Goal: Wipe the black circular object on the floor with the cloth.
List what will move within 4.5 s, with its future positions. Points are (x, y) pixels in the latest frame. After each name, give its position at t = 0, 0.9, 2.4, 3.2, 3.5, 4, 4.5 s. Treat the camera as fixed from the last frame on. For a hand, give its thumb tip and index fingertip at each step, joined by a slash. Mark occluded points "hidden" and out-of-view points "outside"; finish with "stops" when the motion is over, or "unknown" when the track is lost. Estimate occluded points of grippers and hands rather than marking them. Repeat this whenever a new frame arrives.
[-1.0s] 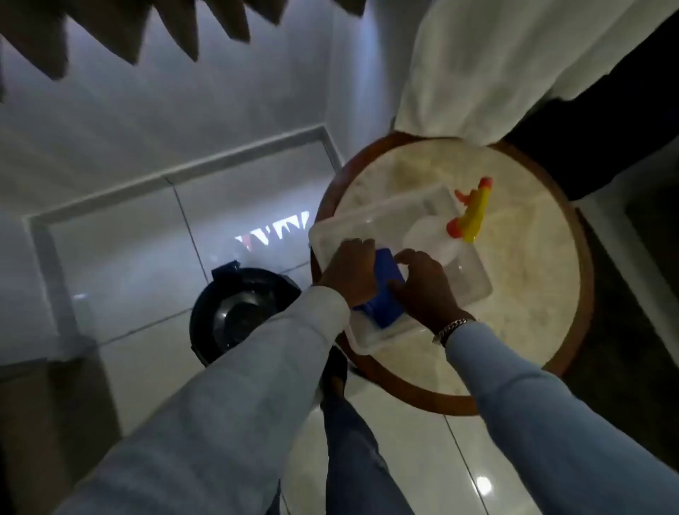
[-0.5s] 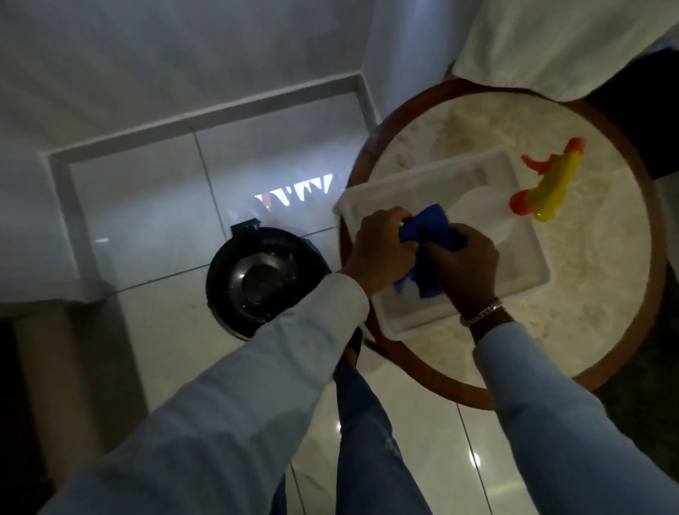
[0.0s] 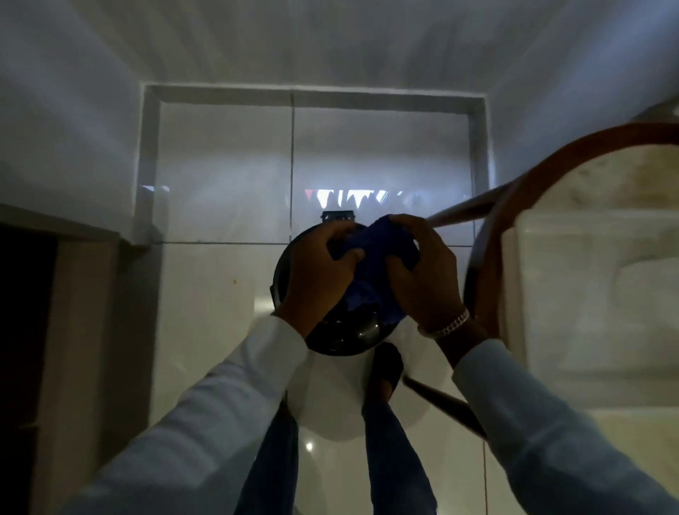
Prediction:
blue cloth: (375, 268) (362, 289) (328, 299) (321, 286) (345, 320) (380, 310) (342, 346)
left hand: (359, 248)/(355, 221) (316, 334)/(317, 255) (300, 330)/(299, 251) (300, 330)/(300, 250) stops
right hand: (393, 251)/(395, 218) (341, 305)/(354, 275) (307, 312)/(308, 286) (295, 289)/(302, 263) (323, 337)/(323, 310) (369, 314)/(393, 297) (329, 354)/(358, 340)

